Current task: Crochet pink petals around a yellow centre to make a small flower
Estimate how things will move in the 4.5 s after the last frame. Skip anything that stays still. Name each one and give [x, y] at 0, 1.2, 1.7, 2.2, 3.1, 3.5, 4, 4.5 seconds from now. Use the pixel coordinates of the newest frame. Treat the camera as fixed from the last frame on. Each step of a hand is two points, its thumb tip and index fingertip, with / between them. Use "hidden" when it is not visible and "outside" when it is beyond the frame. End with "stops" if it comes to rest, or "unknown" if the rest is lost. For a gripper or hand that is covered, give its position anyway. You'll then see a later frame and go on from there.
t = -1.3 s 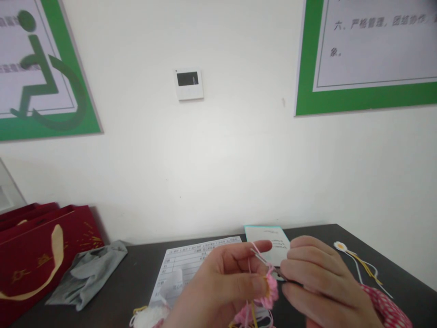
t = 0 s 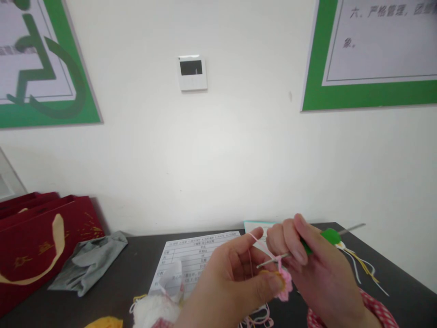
green-handled crochet hook: [313, 244] hidden hidden [300, 292] [312, 249] [294, 238] [277, 263] hidden
pink crochet flower with yellow centre: [281, 282] [267, 267] [264, 260] [264, 267] [266, 287] [260, 257] [261, 255] [265, 277]
left hand: [307, 276]/[273, 233] [272, 261]/[266, 251] [276, 257]/[250, 222] [269, 265]/[256, 231] [278, 281]/[273, 252] [270, 249]/[257, 221] [270, 246]/[247, 215] [280, 281]/[268, 240]

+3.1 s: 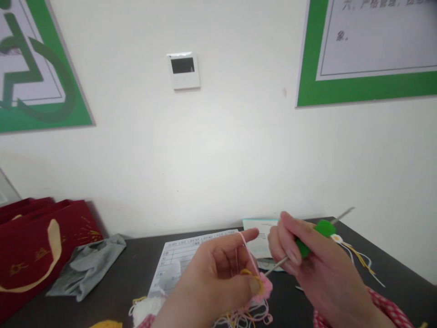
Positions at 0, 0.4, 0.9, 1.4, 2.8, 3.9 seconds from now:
green-handled crochet hook: [306, 246] [289, 236] [271, 261] hidden [294, 276] [341, 266]
pink crochet flower with yellow centre: [261, 286] [255, 256] [256, 253] [260, 276] [261, 281] [262, 281]
left hand: [273, 279]/[268, 250] [265, 248]/[251, 219] [265, 244]/[243, 214] [274, 280]/[264, 238] [269, 286]/[271, 245] [269, 258]/[265, 236]
right hand: [281, 213]/[297, 266] [273, 208]/[282, 242] [283, 259]/[278, 288] unknown

